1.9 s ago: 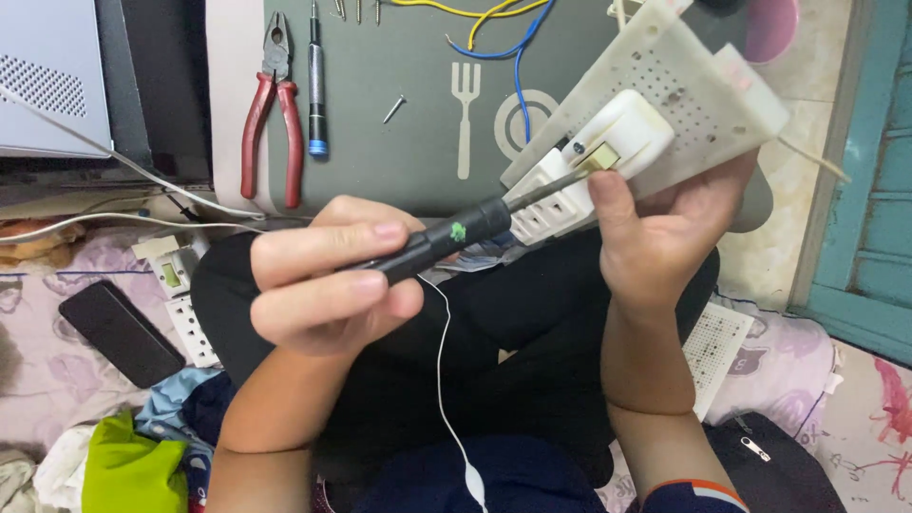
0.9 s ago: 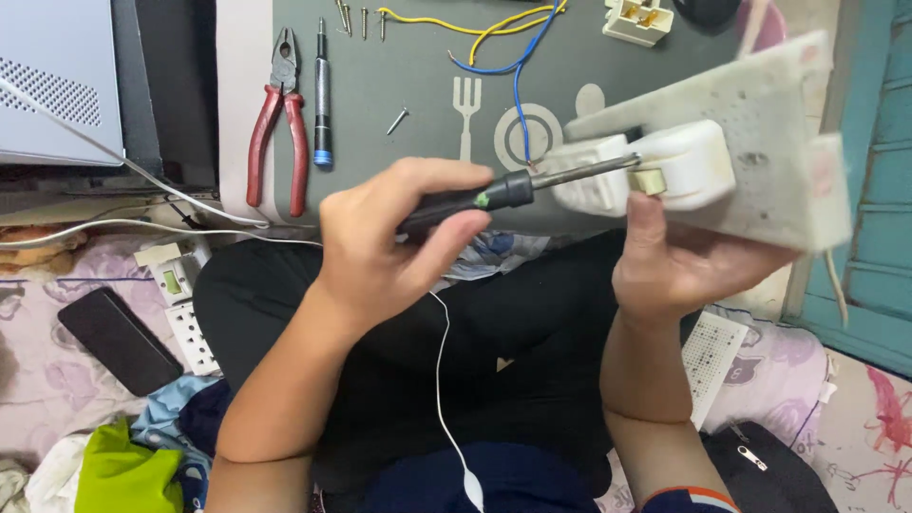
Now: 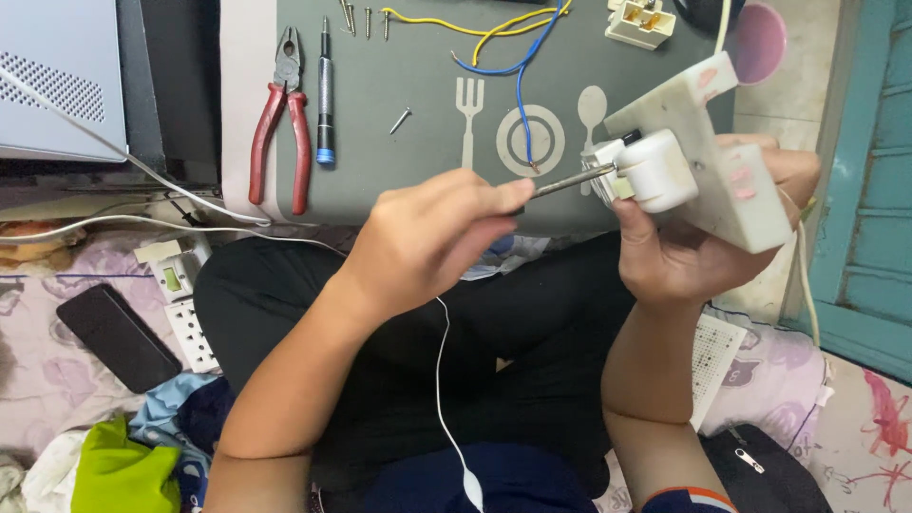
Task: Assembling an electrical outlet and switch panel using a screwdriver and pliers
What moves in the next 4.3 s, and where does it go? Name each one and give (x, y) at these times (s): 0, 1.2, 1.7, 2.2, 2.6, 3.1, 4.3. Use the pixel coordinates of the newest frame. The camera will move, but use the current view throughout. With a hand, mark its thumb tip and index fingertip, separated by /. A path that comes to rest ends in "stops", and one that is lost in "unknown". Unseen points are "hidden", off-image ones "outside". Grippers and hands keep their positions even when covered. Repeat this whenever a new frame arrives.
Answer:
white panel with switch and outlet: (681, 164) (645, 157) (639, 152) (633, 151) (656, 155) (561, 178) (516, 212)
black-handled screwdriver: (516, 198) (499, 201) (496, 202) (509, 197) (397, 115) (400, 110) (474, 187)
left hand: (510, 219)/(525, 188) (505, 206)/(512, 199) (511, 210)/(510, 194) (516, 212)/(520, 193) (409, 118)/(399, 101) (404, 126)/(385, 115) (485, 191)/(500, 176)
right hand: (625, 202)/(710, 168) (594, 192)/(673, 148) (592, 189)/(672, 144) (590, 182)/(667, 150) (662, 169)/(765, 52) (609, 139)/(612, 88) (549, 175)/(536, 125)

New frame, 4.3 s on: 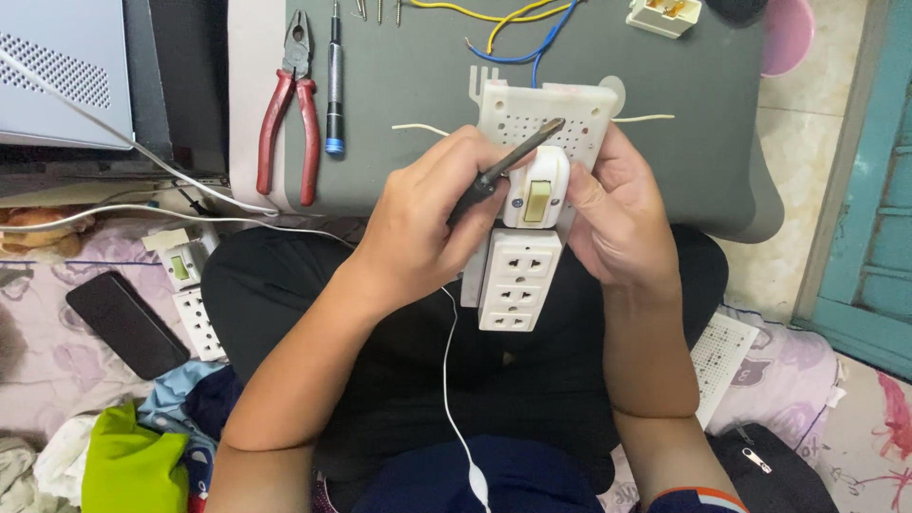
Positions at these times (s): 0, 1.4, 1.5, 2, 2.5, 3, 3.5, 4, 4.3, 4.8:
white panel with switch and outlet: (532, 207) (517, 196) (519, 192) (530, 182) (633, 165) (626, 166) (618, 171) (614, 171) (616, 171) (603, 167)
black-handled screwdriver: (489, 180) (486, 210) (489, 212) (490, 203) (494, 182) (501, 183) (502, 189) stops
silver screw: hidden hidden hidden hidden (618, 166) (602, 170) (595, 175) (590, 176) (592, 174) (583, 165)
left hand: (500, 184)/(516, 168) (529, 197)/(527, 185) (525, 196)/(526, 188) (531, 189)/(525, 176) (503, 190)/(506, 170) (508, 188)/(515, 167) (514, 197)/(524, 174) (505, 202)/(492, 193) stops
right hand: (566, 168)/(553, 115) (547, 157)/(541, 127) (550, 157)/(545, 127) (566, 152)/(570, 117) (662, 137)/(685, 121) (640, 145)/(667, 118) (632, 149)/(647, 160) (624, 158)/(643, 175) (626, 153)/(653, 188) (612, 151)/(641, 103)

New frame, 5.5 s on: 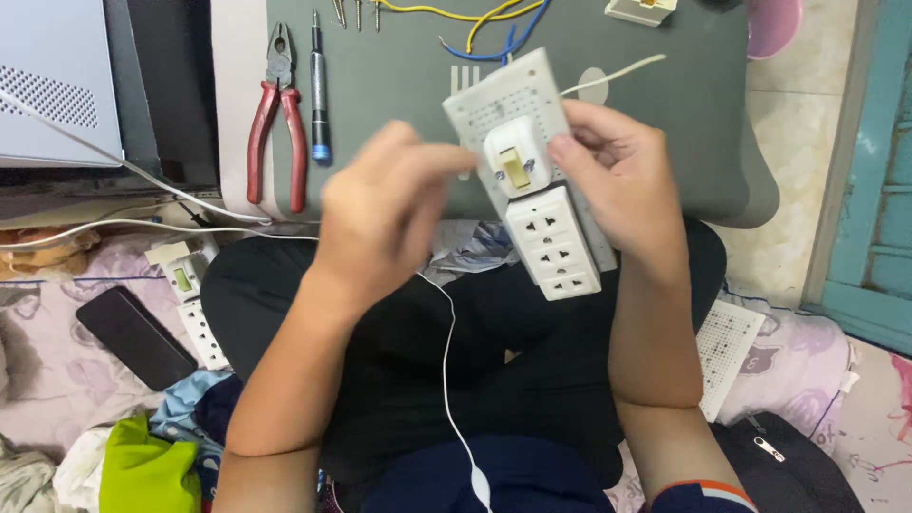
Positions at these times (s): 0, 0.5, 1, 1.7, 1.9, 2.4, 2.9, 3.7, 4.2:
white panel with switch and outlet: (530, 178) (511, 194) (513, 199) (501, 220) (513, 217) (514, 224) (522, 237) (507, 219) (509, 222)
black-handled screwdriver: hidden hidden hidden (390, 254) hidden hidden hidden (517, 134) (512, 135)
left hand: (429, 170)/(472, 160) (476, 162)/(481, 192) (483, 169)/(499, 187) (384, 283)/(363, 253) (503, 200)/(490, 186) (535, 141)/(529, 119) (582, 147)/(616, 134) (533, 134)/(547, 121) (510, 140)/(556, 119)
right hand: (549, 142)/(537, 105) (521, 157)/(505, 125) (519, 161)/(502, 133) (505, 177)/(478, 154) (505, 165)/(484, 137) (503, 160)/(480, 121) (518, 160)/(499, 151) (513, 159)/(503, 143) (512, 160)/(506, 133)

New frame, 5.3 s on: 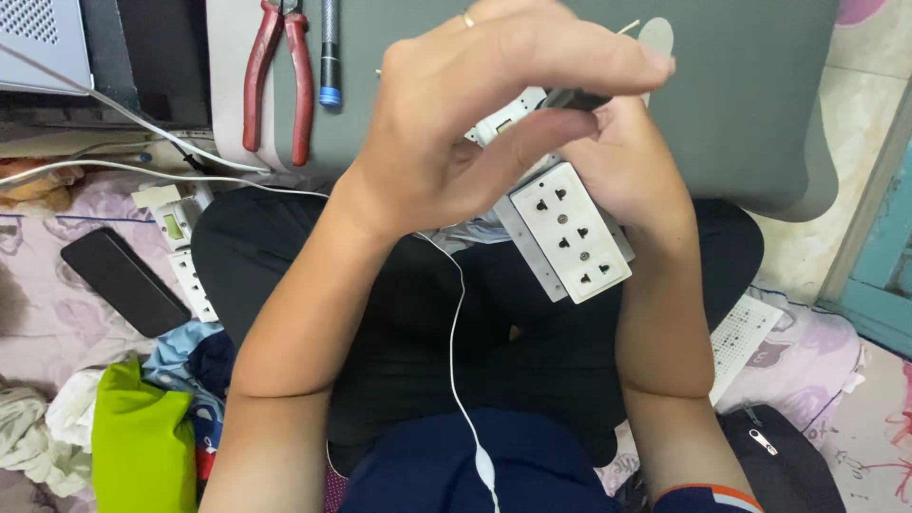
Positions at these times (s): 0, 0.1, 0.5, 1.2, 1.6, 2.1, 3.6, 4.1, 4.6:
white panel with switch and outlet: (539, 192) (539, 195) (540, 195) (538, 192) (540, 193) (541, 202) (547, 200) (552, 205) (602, 146)
black-handled screwdriver: (573, 100) (560, 129) (560, 120) (573, 106) (576, 105) hidden (459, 205) (464, 232) (370, 199)
left hand: (597, 101)/(640, 75) (633, 127)/(634, 95) (632, 121)/(649, 80) (615, 107)/(659, 57) (631, 107)/(660, 29) (518, 133)/(515, 164) (492, 214)/(536, 234) (478, 258)/(537, 268) (395, 259)/(452, 239)
right hand: (545, 125)/(537, 76) (542, 125)/(534, 76) (540, 124)/(532, 74) (534, 119)/(530, 70) (534, 116)/(532, 68) (542, 128)/(525, 78) (542, 122)/(541, 63) (550, 135)/(544, 68) (644, 95)/(677, 14)

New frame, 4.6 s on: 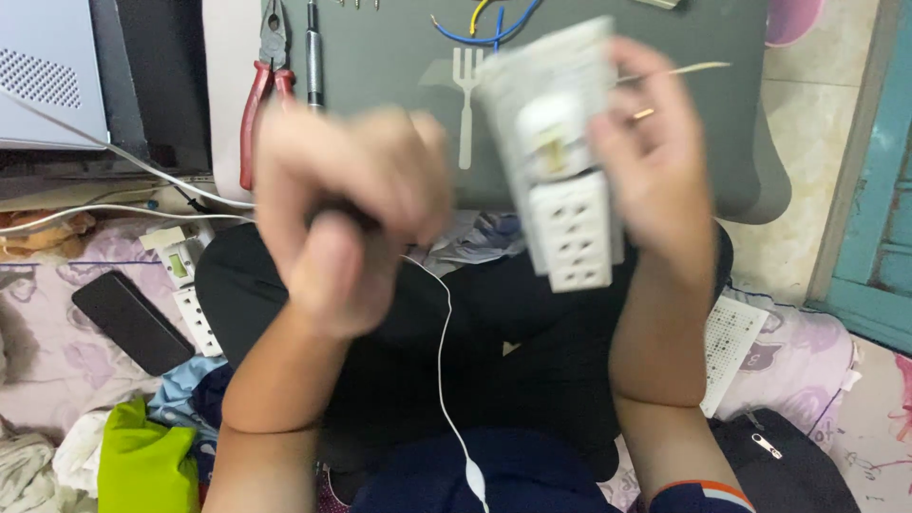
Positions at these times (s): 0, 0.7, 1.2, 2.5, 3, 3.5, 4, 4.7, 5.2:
white panel with switch and outlet: (559, 164) (770, 111) (751, 98) (512, 211) (511, 217) (511, 221) (514, 223) (531, 233) (529, 226)
black-handled screwdriver: (342, 217) (531, 134) (425, 137) stops
cream fuse holder with brass clips: hidden outside hidden (498, 86) (497, 91) (493, 85) (498, 88) (536, 139) (549, 150)
left hand: (338, 244)/(407, 243) (533, 68)/(553, 28) unknown
right hand: (588, 118)/(608, 49) (885, 58)/(872, 25) (862, 42)/outside (537, 152)/(571, 54) (540, 158)/(573, 60) (540, 163)/(571, 62) (540, 164)/(577, 62) (598, 152)/(595, 89) (575, 158)/(566, 99)

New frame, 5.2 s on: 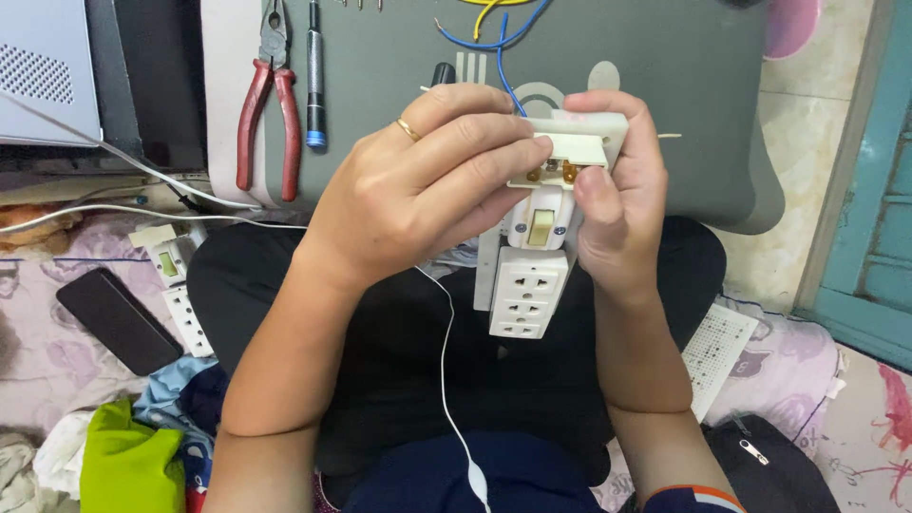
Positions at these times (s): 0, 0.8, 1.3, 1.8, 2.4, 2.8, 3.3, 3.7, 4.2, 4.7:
white panel with switch and outlet: (536, 235) (540, 223) (524, 237) (519, 249) (523, 252) (520, 254) (520, 257) (518, 259) stops
black-handled screwdriver: (443, 77) (443, 77) (371, 85) (455, 197) (481, 218) (517, 230) (527, 235) (514, 242) (497, 245) (506, 250)
cream fuse holder with brass clips: (561, 161) (552, 139) (527, 157) (523, 161) (521, 162) (524, 157) (519, 163) (517, 164) stops
left hand: (530, 188)/(539, 142) (429, 117)/(412, 93) (403, 110)/(298, 53) (489, 218)/(427, 225) (480, 248)/(476, 208) (542, 247)/(537, 241) (518, 233)/(555, 257) (509, 241)/(541, 269) (501, 249)/(521, 266) (499, 255)/(530, 281)
right hand: (585, 169)/(575, 108) (574, 136)/(570, 100) (548, 152)/(538, 118) (538, 163)/(524, 127) (535, 165)/(525, 129) (526, 160)/(516, 133) (517, 161)/(501, 145) (511, 165)/(499, 147) (510, 168)/(496, 147) (493, 183)/(486, 158)

